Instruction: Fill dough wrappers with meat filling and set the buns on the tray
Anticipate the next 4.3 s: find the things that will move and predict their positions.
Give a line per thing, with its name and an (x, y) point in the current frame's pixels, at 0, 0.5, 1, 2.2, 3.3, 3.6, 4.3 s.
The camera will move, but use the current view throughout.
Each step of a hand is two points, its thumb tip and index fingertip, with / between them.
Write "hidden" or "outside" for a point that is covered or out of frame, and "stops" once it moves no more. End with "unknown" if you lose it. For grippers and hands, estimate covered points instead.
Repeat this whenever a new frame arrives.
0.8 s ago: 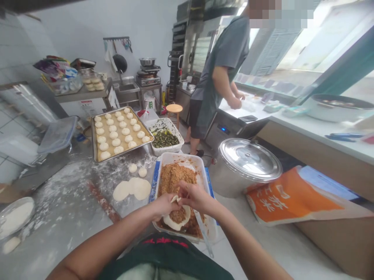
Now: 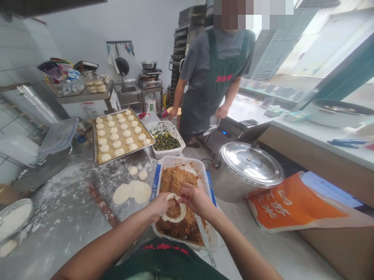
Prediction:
dough wrapper shaped into a meat bun: (174, 208) (172, 196) (172, 202) (172, 196) (174, 199) (173, 198) (172, 191)
left hand: (179, 204)/(179, 203) (176, 195)/(177, 184) (177, 204)/(179, 199) (178, 193)/(178, 191) (178, 193)/(180, 193) unknown
right hand: (179, 199)/(180, 200) (182, 187)/(181, 189) (180, 196)/(176, 196) (179, 195)/(180, 198) (179, 197)/(177, 194) (178, 196)/(177, 197) (179, 187)/(179, 192)

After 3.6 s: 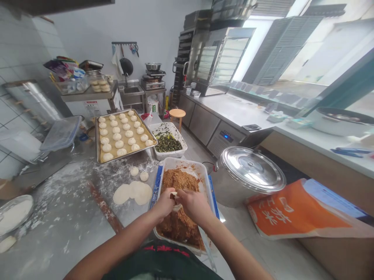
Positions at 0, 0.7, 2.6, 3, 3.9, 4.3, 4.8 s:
dough wrapper shaped into a meat bun: (176, 200) (175, 193) (170, 203) (171, 203) (170, 205) (168, 200) (166, 202)
right hand: (181, 198)/(180, 199) (182, 190)/(182, 194) (177, 200)/(177, 201) (177, 197)/(178, 201) (177, 199)/(178, 203) (178, 194)/(174, 196) (175, 198)/(176, 205)

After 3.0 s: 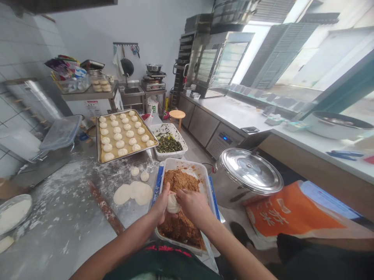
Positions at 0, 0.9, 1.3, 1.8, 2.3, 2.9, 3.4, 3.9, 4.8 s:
dough wrapper shaped into a meat bun: (173, 203) (173, 205) (171, 200) (168, 202) (171, 199) (170, 200) (170, 202) (170, 208) (165, 221)
right hand: (179, 198)/(180, 201) (180, 199)/(181, 203) (180, 194)/(176, 196) (178, 198)/(178, 205) (183, 194)/(180, 195) (180, 195)/(179, 197) (179, 199)/(177, 202) (178, 204)/(178, 208) (174, 213)/(173, 214)

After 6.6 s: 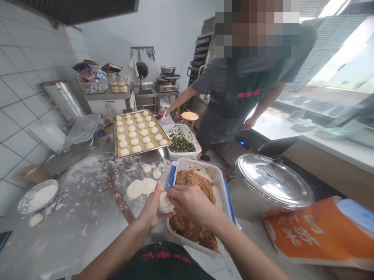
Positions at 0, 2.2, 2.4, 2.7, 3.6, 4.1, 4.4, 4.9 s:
dough wrapper shaped into a meat bun: (165, 203) hidden (155, 173) stops
metal filling spatula: (224, 254) hidden hidden hidden (226, 224) (218, 233) (214, 239) (217, 243)
round dough wrapper: (135, 189) (135, 184) (136, 186) (137, 188) (136, 191) (162, 214) stops
left hand: (160, 183)/(173, 196) (133, 182)/(131, 178) unknown
right hand: (173, 197)/(175, 202) (138, 167)/(134, 162) (150, 168)/(147, 165) (187, 189)/(184, 190) (239, 232)/(235, 232) unknown

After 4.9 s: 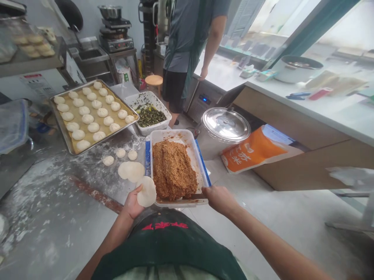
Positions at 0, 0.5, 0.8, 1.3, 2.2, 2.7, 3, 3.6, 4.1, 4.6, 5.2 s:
metal filling spatula: (196, 196) (188, 198) (181, 193) (174, 177) (187, 196) (184, 195) (179, 184) (183, 184) (180, 184) (177, 187) (160, 183)
round dough wrapper: (146, 191) (146, 192) (146, 192) (146, 188) (145, 184) (146, 186) (145, 186) (146, 187) (146, 187) (145, 187) (154, 184)
left hand: (143, 185)/(150, 181) (142, 185)/(149, 182) (143, 185)/(150, 182) (142, 181)/(149, 178) (138, 177)/(143, 173) (140, 178)/(144, 175) (139, 179)/(144, 175) (140, 180)/(144, 176) (140, 181)/(144, 177) (139, 181)/(143, 176) (144, 174)/(154, 171)
right hand: (212, 195)/(207, 196) (201, 198)/(197, 200) (189, 197)/(188, 199) (179, 176)/(178, 179) (195, 195)/(196, 200) (191, 194)/(193, 199) (188, 185)/(189, 191) (193, 185)/(193, 187) (187, 185)/(186, 186) (180, 190)/(181, 192) (174, 194)/(163, 183)

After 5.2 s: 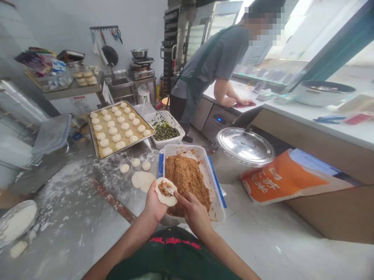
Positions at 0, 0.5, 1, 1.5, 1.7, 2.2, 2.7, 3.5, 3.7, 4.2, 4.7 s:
metal filling spatula: (172, 191) (195, 194) (187, 190) (183, 191) (185, 195) (187, 195) (178, 203) (172, 193) (170, 187) (167, 198) (172, 203)
round dough wrapper: (166, 191) (155, 187) (157, 195) (156, 196) (156, 195) (156, 197) (155, 198) (149, 196) stops
left hand: (158, 181)/(167, 179) (146, 178)/(155, 175) (147, 188)/(157, 184) (147, 188)/(155, 184) (147, 188)/(155, 184) (147, 188)/(156, 185) (146, 189)/(154, 186) (141, 189)/(149, 185) (140, 190)/(148, 186) stops
right hand: (185, 203)/(175, 192) (210, 201)/(201, 196) (197, 191)/(191, 191) (193, 194)/(187, 195) (196, 201)/(184, 196) (197, 201)/(189, 197) (187, 204)/(182, 204) (186, 197)/(177, 188) (178, 190)/(173, 186) (173, 197)/(173, 198) (179, 208)/(178, 209)

